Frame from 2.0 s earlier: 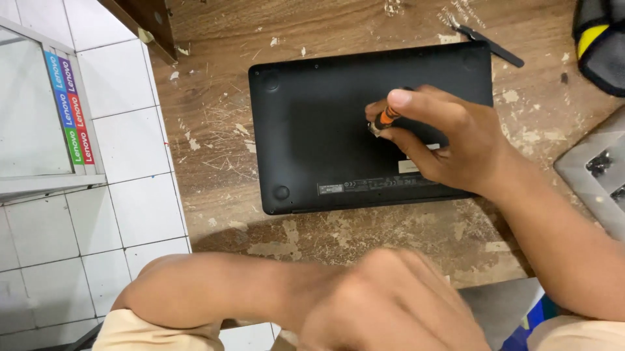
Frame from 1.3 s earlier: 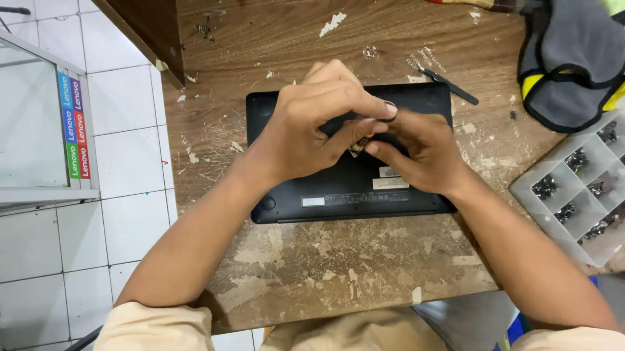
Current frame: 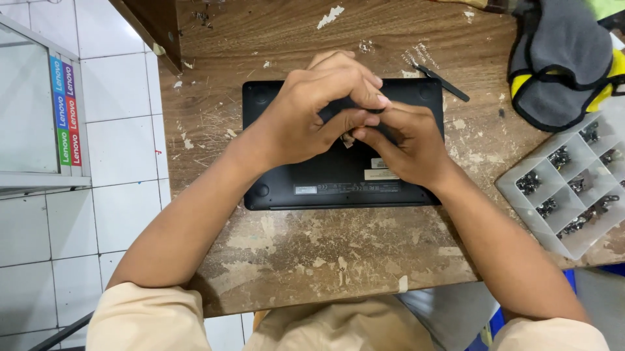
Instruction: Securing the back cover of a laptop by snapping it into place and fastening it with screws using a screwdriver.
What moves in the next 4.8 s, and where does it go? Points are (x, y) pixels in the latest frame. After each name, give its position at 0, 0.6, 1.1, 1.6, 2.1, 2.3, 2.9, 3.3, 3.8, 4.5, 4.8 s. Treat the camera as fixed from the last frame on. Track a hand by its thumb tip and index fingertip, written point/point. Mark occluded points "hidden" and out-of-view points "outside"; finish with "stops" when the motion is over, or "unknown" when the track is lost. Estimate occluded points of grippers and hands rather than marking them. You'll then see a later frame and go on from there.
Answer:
left hand: (378, 113)/(371, 109) (388, 122)/(380, 112) (385, 125)/(365, 114) (378, 115)/(363, 112) (377, 112)/(369, 111) (381, 112)/(375, 110) (372, 109)/(375, 106) (376, 109)/(376, 107) (372, 102)/(373, 102) (375, 107)/(386, 104) (376, 112)/(392, 109)
right hand: (354, 129)/(354, 121) (352, 124)/(360, 124) (349, 128)/(363, 121) (343, 134)/(352, 124) (354, 129)/(357, 127) (348, 121)/(369, 126) (346, 137)/(347, 123) (343, 134)/(345, 115) (347, 132)/(344, 115) (349, 127)/(350, 108) (357, 124)/(364, 123)

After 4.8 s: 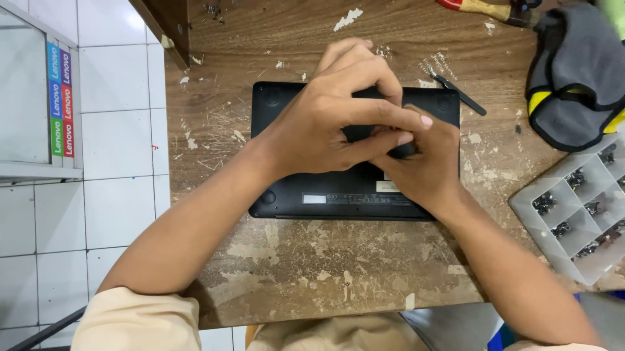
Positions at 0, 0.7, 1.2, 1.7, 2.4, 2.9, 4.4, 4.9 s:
left hand: (407, 126)/(426, 125) (400, 118)/(421, 115) (405, 129)/(424, 119) (409, 140)/(417, 117) (411, 145)/(397, 123) (407, 131)/(413, 121) (407, 127)/(414, 125) (407, 135)/(415, 127)
right hand: (375, 135)/(383, 134) (377, 133)/(374, 134) (375, 133)/(380, 135) (366, 139)/(378, 131) (374, 135)/(379, 134) (366, 138)/(377, 124) (377, 135)/(376, 133) (376, 133)/(396, 144)

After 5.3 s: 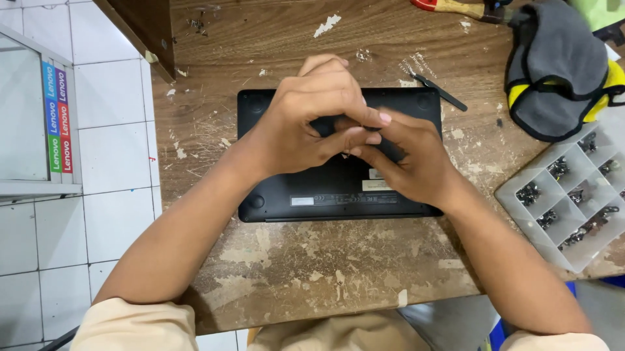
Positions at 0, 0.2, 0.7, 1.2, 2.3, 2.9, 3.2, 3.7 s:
black ASUS laptop: (340, 154) (340, 154) (340, 154) (340, 154) (358, 139) (350, 238) (342, 236) (342, 232)
orange and black screwdriver: (363, 131) (364, 131) (362, 131) (364, 130) (156, 127) (177, 332) (201, 321) (211, 305)
left hand: (380, 134)/(383, 125) (376, 130)/(383, 124) (376, 138)/(383, 132) (370, 111)/(380, 106) (236, 125)/(206, 104) (224, 295)/(213, 289) (234, 307)/(231, 286) (246, 309)/(234, 264)
right hand: (350, 147)/(353, 131) (351, 137)/(367, 140) (352, 143)/(366, 143) (351, 144)/(362, 124) (468, 126)/(511, 99) (466, 267)/(490, 276) (446, 290)/(448, 279) (442, 297)/(439, 281)

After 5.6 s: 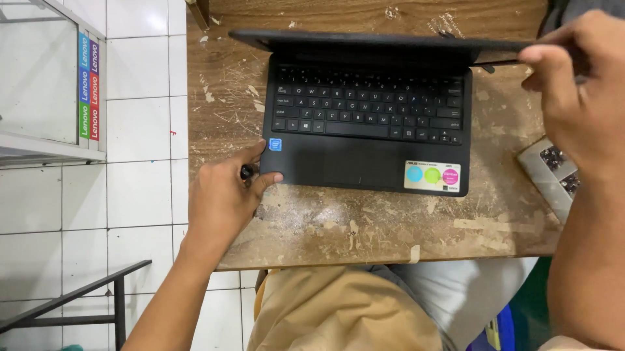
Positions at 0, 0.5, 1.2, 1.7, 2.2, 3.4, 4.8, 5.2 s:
black ASUS laptop: (368, 122) (363, 110) (363, 111) (367, 114) (368, 115) (374, 110) (381, 167) (378, 139)
orange and black screwdriver: (247, 174) (246, 172) (249, 177) (250, 175) (281, 172) (244, 31) (254, 138) (244, 132)
left hand: (282, 176)/(262, 144) (275, 177)/(259, 145) (280, 177)/(263, 145) (286, 182)/(270, 144) (308, 194)/(291, 129) (263, 8)/(262, 26) (271, 133)/(246, 162) (235, 136)/(229, 144)

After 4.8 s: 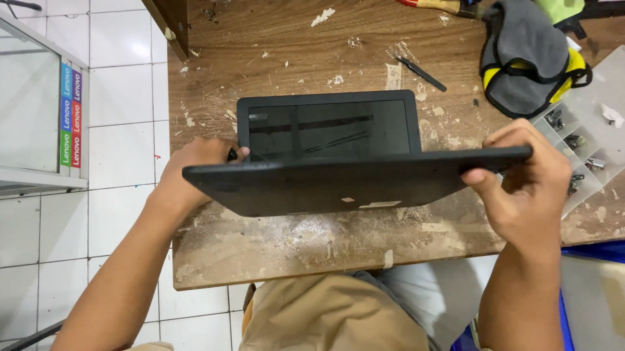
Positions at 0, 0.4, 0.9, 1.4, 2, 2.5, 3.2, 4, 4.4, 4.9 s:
black ASUS laptop: (347, 175) (345, 150) (339, 141) (333, 144) (333, 148) (349, 131) (384, 88) stops
orange and black screwdriver: (232, 155) (223, 150) (211, 144) (227, 150) (252, 123) (267, 105) (345, 77) (427, 65) (452, 72) (444, 72)
left hand: (249, 150)/(226, 178) (215, 155)/(209, 162) (221, 163)/(212, 166) (245, 125)/(244, 112) (260, 113)/(243, 125) (282, 103)/(270, 119) (347, 27)/(354, 44) (374, 93)/(388, 54) (394, 112)/(393, 97) (385, 104)/(386, 95)
right hand: (468, 169)/(486, 166) (446, 106)/(471, 122) (420, 83)/(445, 80) (395, 90)/(412, 85) (365, 131)/(382, 97) (393, 99)/(415, 74) (410, 55)/(415, 62) (402, 80)/(414, 70) (424, 85)/(442, 72) (413, 78)/(436, 73)

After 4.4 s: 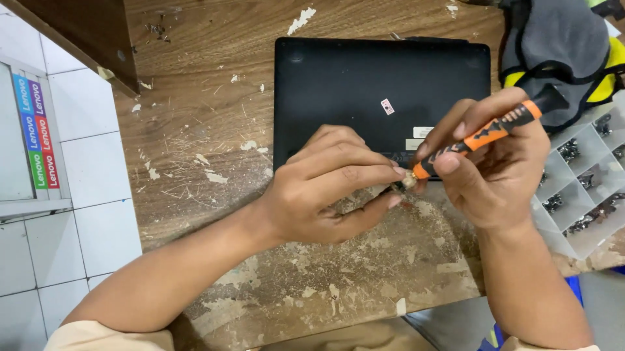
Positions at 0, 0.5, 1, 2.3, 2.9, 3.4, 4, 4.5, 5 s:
orange and black screwdriver: (478, 137) (465, 128) (487, 113) (339, 148) (281, 166) (277, 180) (287, 179) (285, 168) (272, 176)
left hand: (401, 193)/(399, 178) (387, 171)/(388, 162) (377, 160)/(365, 162) (299, 82)/(315, 84) (260, 137)/(274, 138) (257, 161)/(266, 159) (263, 185)/(272, 178) (268, 202)/(276, 174) (275, 208)/(267, 182)
right hand: (441, 156)/(463, 132) (422, 136)/(453, 126) (458, 107)/(478, 106) (325, 172)/(364, 114) (301, 172)/(315, 146) (297, 166)/(290, 146) (294, 173)/(297, 172) (292, 168)/(287, 159) (272, 168)/(293, 166)

